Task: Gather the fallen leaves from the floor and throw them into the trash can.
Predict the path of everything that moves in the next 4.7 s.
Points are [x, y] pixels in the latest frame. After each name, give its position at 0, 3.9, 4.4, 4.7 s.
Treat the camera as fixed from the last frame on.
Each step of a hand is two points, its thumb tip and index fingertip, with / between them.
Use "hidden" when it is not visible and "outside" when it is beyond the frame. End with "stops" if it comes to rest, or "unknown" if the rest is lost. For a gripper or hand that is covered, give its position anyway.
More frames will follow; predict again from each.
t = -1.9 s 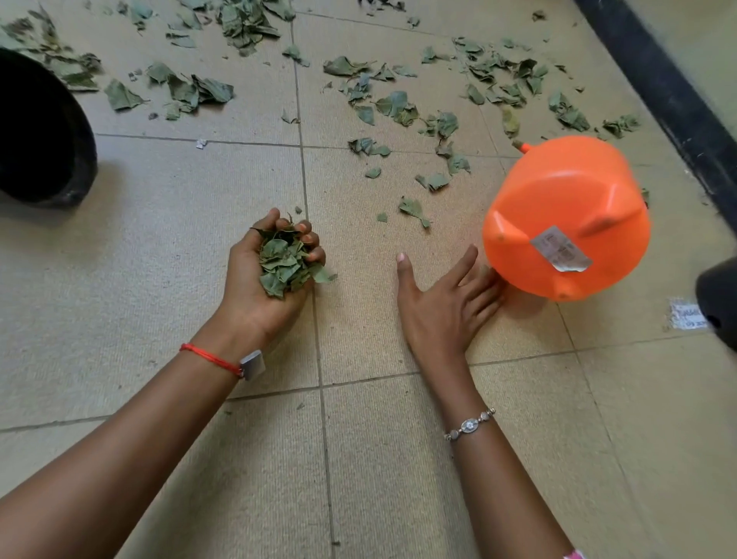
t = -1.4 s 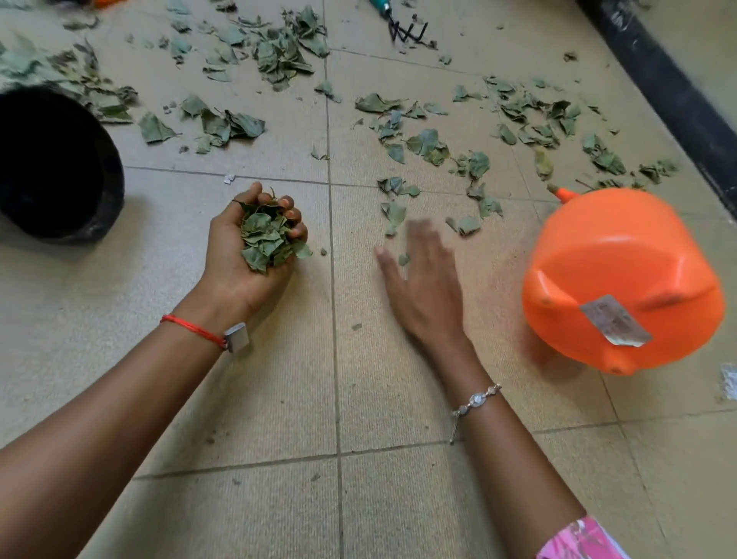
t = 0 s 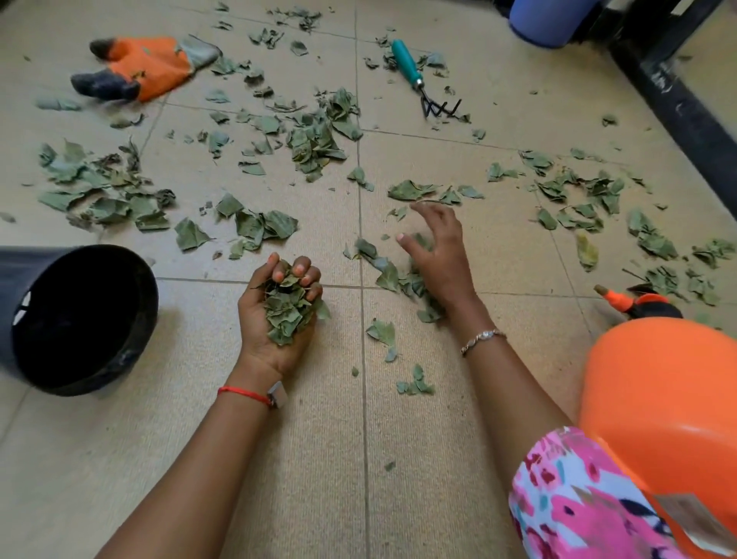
handful of dry green leaves: [289, 307] hidden outside hidden

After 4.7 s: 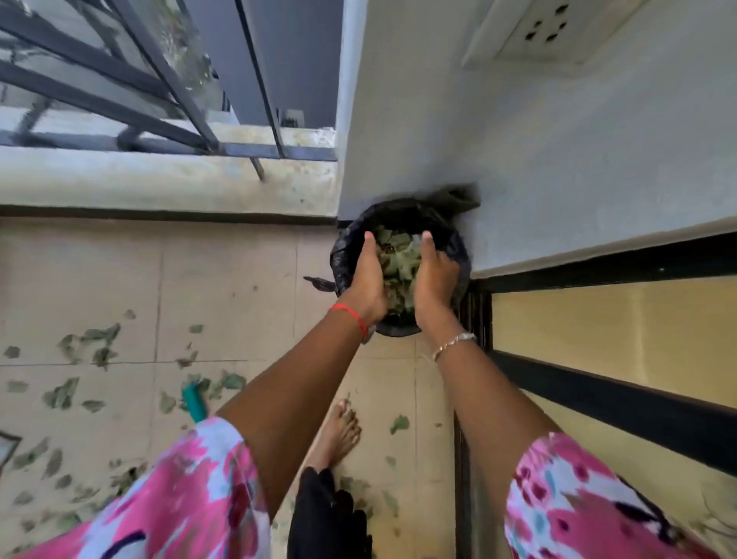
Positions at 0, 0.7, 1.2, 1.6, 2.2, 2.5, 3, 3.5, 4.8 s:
pile of dry green leaves: [120, 499] [120, 499] [120, 499] [120, 499] [120, 499] [120, 499] [120, 499] [120, 499] [134, 514]

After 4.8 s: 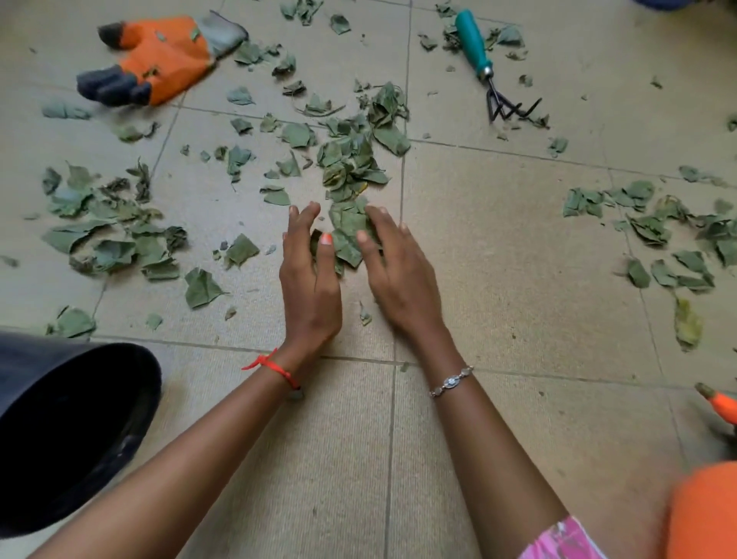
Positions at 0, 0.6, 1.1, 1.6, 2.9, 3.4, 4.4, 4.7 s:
pile of dry green leaves: [349, 213] [354, 217] [349, 218] [349, 221] [275, 212] [253, 175] [232, 174] [175, 130]
black plastic plant pot: [60, 421] [60, 421] [60, 421] outside outside stops
left hand: [324, 231]/[318, 200] [234, 267]/[166, 256] [228, 289]/[139, 279] [169, 284]/[70, 281] [272, 227]/[251, 192] [240, 196]/[220, 191] outside outside
right hand: [364, 229]/[371, 199] [347, 243]/[372, 200] [344, 245]/[372, 201] [344, 245]/[371, 202] [289, 233]/[308, 187] [271, 189]/[288, 159] [264, 203]/[285, 172] [152, 165]/[196, 155]

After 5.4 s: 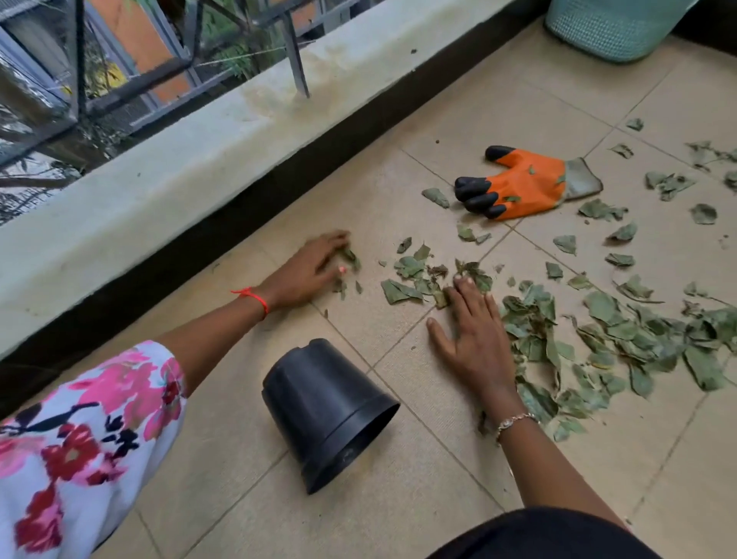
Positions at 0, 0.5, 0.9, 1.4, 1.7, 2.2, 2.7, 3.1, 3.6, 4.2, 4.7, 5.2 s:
pile of dry green leaves: [553, 346] [557, 342] [555, 325] [562, 317] [569, 324] [565, 336] [564, 339] [569, 347] [581, 344] [605, 353] [603, 350] [593, 337]
left hand: [346, 265]/[348, 234] [408, 285]/[406, 237] [491, 280]/[498, 251] [472, 245]/[463, 219] [506, 261]/[516, 247] [423, 267]/[396, 240] [445, 284]/[404, 262] [453, 315]/[432, 283] [495, 316]/[475, 271] [510, 322]/[480, 274] [513, 322]/[479, 274] [507, 318]/[469, 264]
right hand: [431, 319]/[450, 282] [432, 316]/[453, 282] [466, 306]/[486, 282] [463, 305]/[486, 288] [477, 305]/[499, 285] [466, 302]/[501, 284] [491, 302]/[506, 286] [506, 305]/[508, 284] [580, 311]/[566, 299] [676, 377]/[639, 376] [550, 357]/[605, 360] [482, 379]/[559, 355]

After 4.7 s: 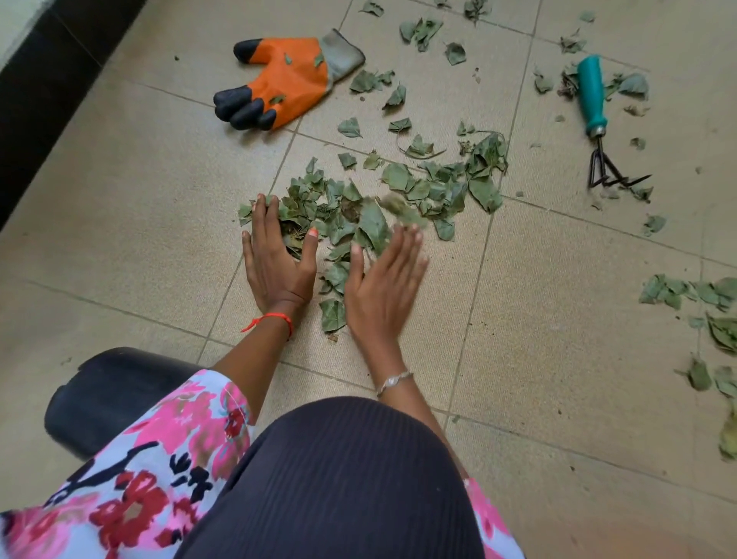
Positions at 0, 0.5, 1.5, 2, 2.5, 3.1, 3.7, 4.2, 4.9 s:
pile of dry green leaves: [357, 219] [349, 215] [368, 203] [351, 212] [346, 200] [367, 173] [363, 160] [354, 156] [347, 153]
left hand: [312, 227]/[271, 193] [308, 226]/[252, 188] [336, 229]/[265, 191] [332, 226]/[265, 191] [320, 216]/[259, 187] [350, 163]/[325, 137] [341, 160]/[317, 136] [341, 160]/[308, 135] [334, 160]/[299, 133]
right hand: [359, 244]/[408, 224] [312, 293]/[369, 238] [439, 126]/[453, 122] [390, 165]/[393, 142] [339, 233]/[391, 183] [357, 192]/[394, 158] [339, 200]/[377, 146] [348, 149]/[362, 121] [351, 146]/[362, 120]

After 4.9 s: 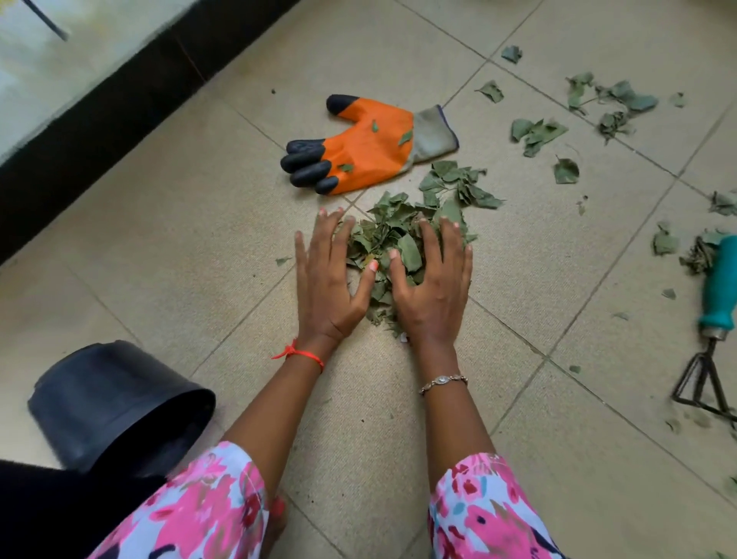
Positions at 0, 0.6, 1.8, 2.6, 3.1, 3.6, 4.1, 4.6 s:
pile of dry green leaves: [397, 242] [401, 252] [398, 270] stops
left hand: [372, 258]/[349, 214] [362, 235]/[353, 200] [356, 231]/[349, 209] [358, 230]/[349, 208] [357, 230]/[348, 206] [355, 231]/[345, 199] [356, 233]/[347, 199] [356, 233]/[352, 197]
right hand: [396, 250]/[423, 219] [423, 250]/[439, 226] [388, 124]/[376, 125] [371, 141]/[362, 136] [358, 166]/[349, 166] [378, 192]/[364, 186] [370, 144]/[384, 140] [385, 191]/[386, 197]

